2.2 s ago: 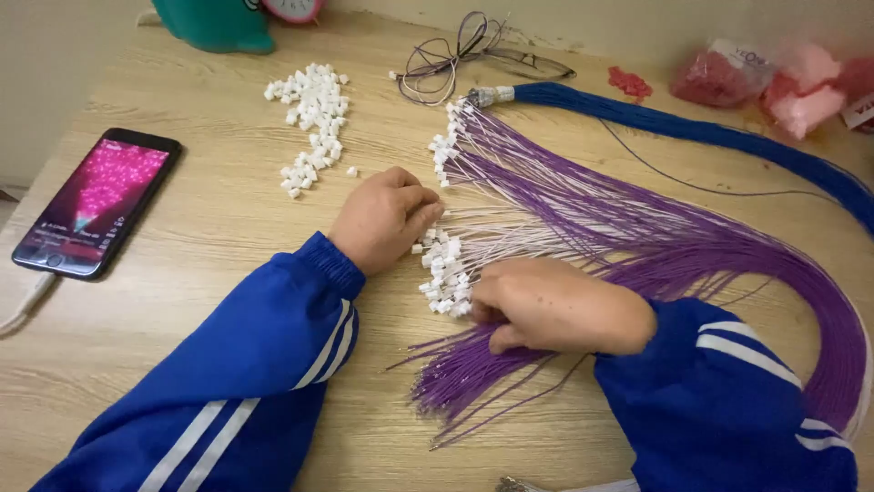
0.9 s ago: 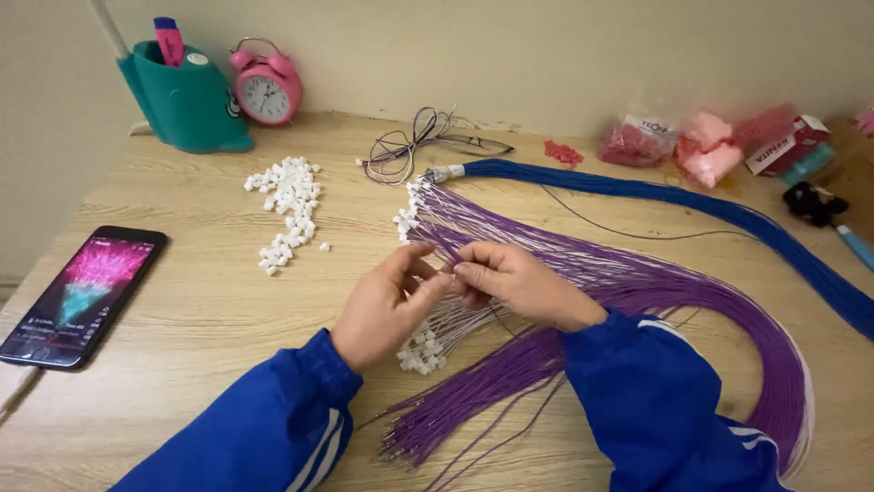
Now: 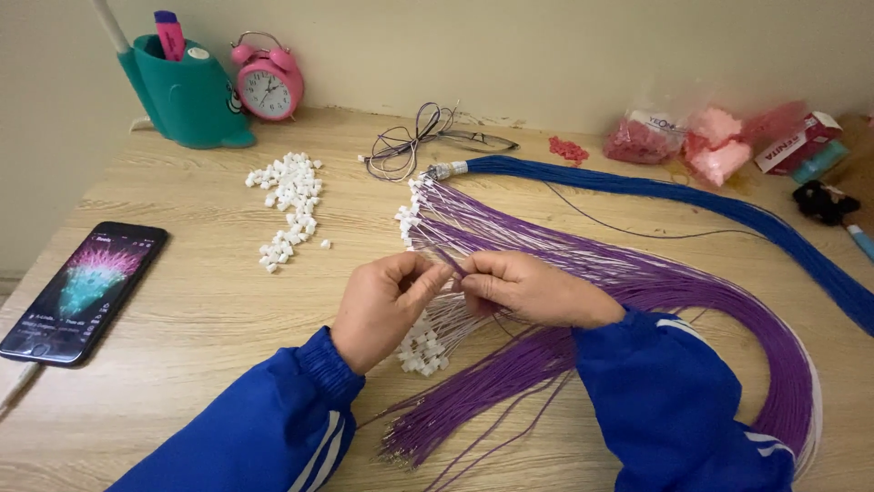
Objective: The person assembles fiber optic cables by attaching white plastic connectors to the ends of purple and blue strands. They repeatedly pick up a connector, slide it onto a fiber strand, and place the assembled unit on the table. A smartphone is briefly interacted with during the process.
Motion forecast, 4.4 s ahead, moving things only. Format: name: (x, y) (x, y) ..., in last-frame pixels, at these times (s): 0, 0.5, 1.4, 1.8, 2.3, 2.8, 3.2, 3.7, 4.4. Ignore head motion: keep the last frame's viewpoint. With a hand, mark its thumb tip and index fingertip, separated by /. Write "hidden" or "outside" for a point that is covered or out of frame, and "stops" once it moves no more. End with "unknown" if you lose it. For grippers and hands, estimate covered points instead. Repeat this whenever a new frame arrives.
small bunch of purple wires: (456, 269) (473, 256) (461, 252) (442, 239) (437, 236) (431, 234) (434, 223) (449, 215) (457, 212)
purple and white wire bundle with connectors: (560, 250) (560, 250) (560, 250) (560, 250) (560, 250) (560, 250) (560, 250) (560, 250) (546, 235)
left hand: (446, 267)/(442, 283) (510, 322)/(490, 269) (354, 326)/(359, 241) (423, 223)/(435, 206) (433, 206)/(455, 189) (398, 186)/(428, 180) (409, 240)/(406, 227) (405, 241)/(401, 231) (405, 268)/(404, 253)
right hand: (460, 281)/(461, 301) (473, 266)/(480, 277) (467, 266)/(455, 284) (442, 253)/(459, 277) (429, 266)/(441, 289) (433, 244)/(432, 260) (430, 234)/(435, 244) (434, 235)/(434, 240) (447, 224)/(445, 222)

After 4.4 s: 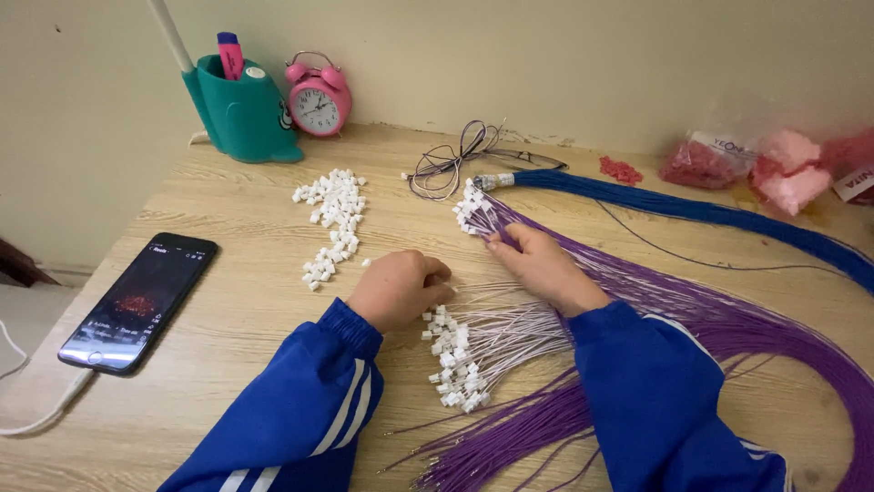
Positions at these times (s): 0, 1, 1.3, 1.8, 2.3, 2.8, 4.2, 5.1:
small bunch of purple wires: (503, 238) (487, 250) (488, 247) (493, 245) stops
left hand: (445, 293)/(445, 277) (463, 271)/(466, 262) (463, 269)/(465, 259) (462, 275)/(465, 263) (454, 266)/(461, 247) (457, 265)/(461, 243) (463, 263)/(466, 251) (459, 267)/(466, 254)
right hand: (492, 250)/(489, 247) (471, 268)/(475, 272) (474, 263)/(476, 264) (472, 267)/(477, 262) (476, 259)/(476, 258) (475, 269)/(478, 263) (473, 267)/(475, 261) (481, 266)/(480, 263)

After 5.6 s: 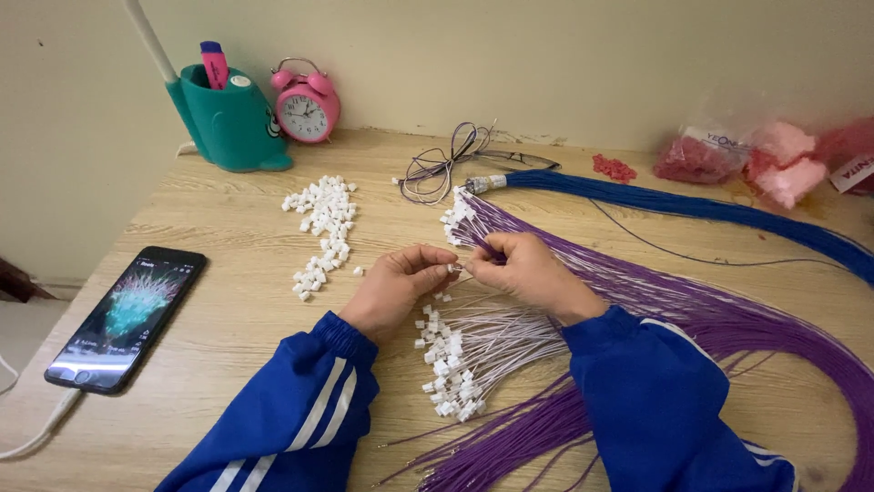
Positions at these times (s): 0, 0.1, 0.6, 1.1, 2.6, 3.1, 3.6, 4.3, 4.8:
small bunch of purple wires: (489, 250) (490, 251) (485, 252) (480, 252) (459, 275) (467, 263) (460, 279) (462, 251) (457, 254)
white connector on white wire: (452, 268) (452, 267) (452, 266) (455, 267) (446, 285) (448, 276) hidden hidden hidden
white connector on white wire: hidden hidden hidden hidden (430, 292) (430, 292) (430, 292) (446, 261) (450, 264)
left hand: (451, 272)/(457, 258) (451, 273)/(456, 258) (451, 272)/(454, 257) (453, 273)/(458, 258) (435, 258)/(441, 241) (439, 260)/(450, 248) (430, 262)/(447, 251) (447, 260)/(453, 253) (446, 262)/(449, 258)
right hand: (472, 271)/(471, 268) (473, 276)/(471, 271) (464, 273)/(471, 272) (466, 270)/(472, 269) (467, 294)/(472, 289) (463, 286)/(475, 282) (466, 292)/(466, 286) (469, 258)/(466, 264) (460, 262)/(457, 273)

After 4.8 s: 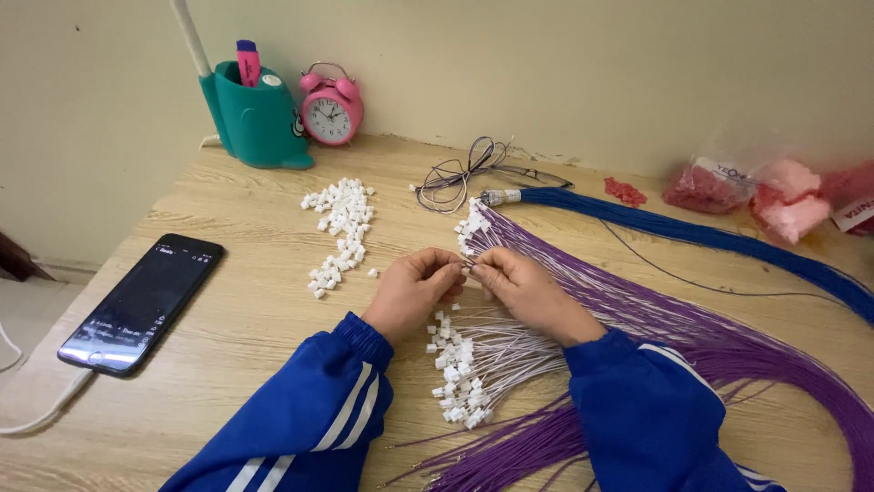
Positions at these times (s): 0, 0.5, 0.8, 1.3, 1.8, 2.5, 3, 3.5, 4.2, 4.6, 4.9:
small bunch of purple wires: (474, 261) (479, 259) (481, 256) (495, 255) (496, 257) (494, 259) (491, 263) (492, 261) (486, 262) (473, 285) (470, 288)
left hand: (461, 269)/(464, 265) (460, 271)/(467, 263) (460, 270)/(466, 263) (455, 264)/(463, 261) (452, 265)/(462, 263) (455, 266)/(465, 265) (456, 265)/(465, 265) (458, 265)/(466, 264) (461, 266)/(467, 262) (453, 256)/(456, 249) (454, 261)/(458, 245)
right hand: (476, 270)/(472, 280) (474, 269)/(474, 272) (475, 273)/(474, 271) (477, 277)/(480, 270) (479, 276)/(481, 269) (477, 280)/(482, 273) (474, 283)/(479, 276) (477, 280)/(478, 273) (471, 282)/(472, 278) (479, 294)/(468, 293) (469, 307)/(479, 303)

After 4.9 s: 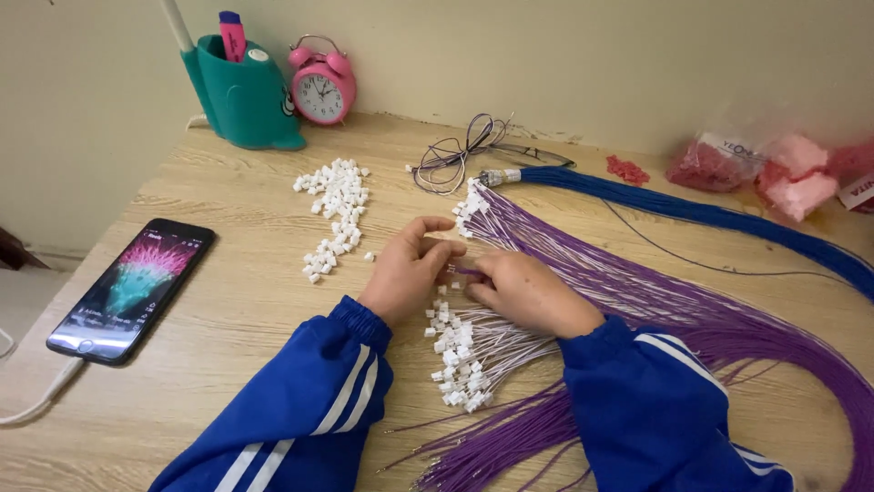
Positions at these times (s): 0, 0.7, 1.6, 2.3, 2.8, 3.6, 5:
small bunch of purple wires: (468, 272) (482, 245) (485, 246) stops
white connector on white wire: (442, 288) (464, 257) stops
left hand: (452, 244)/(455, 228) (462, 259)/(467, 248) (466, 259)/(467, 252) (462, 263)/(466, 243) stops
right hand: (467, 291)/(477, 287) (488, 245)/(480, 251) (480, 261)/(480, 260) (482, 263)/(482, 258) (478, 267)/(483, 261) stops

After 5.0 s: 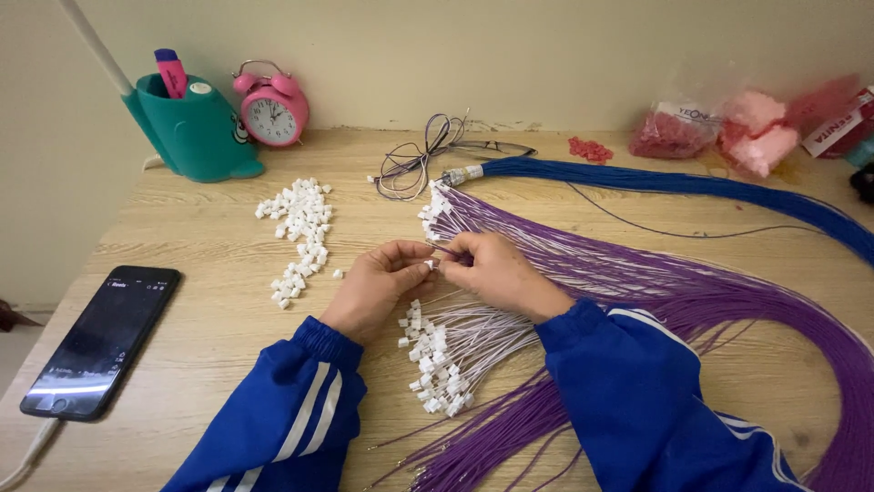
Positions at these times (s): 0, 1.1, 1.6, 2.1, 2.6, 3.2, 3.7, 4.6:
small bunch of purple wires: (452, 253) (441, 276) (452, 249) (440, 249) (446, 244) (453, 242) (455, 242) (450, 255)
white connector on white wire: (415, 305) (415, 305) (427, 255) (431, 254) (431, 251) (426, 254) stops
left hand: (428, 269)/(430, 249) (420, 256)/(425, 240) (425, 250)/(433, 251) (436, 253)/(439, 249) (431, 255)/(435, 250) (418, 250)/(430, 250) stops
right hand: (438, 271)/(445, 265) (447, 292)/(450, 288) (452, 267)/(459, 264) (443, 259)/(441, 267) (442, 261)/(443, 258) stops

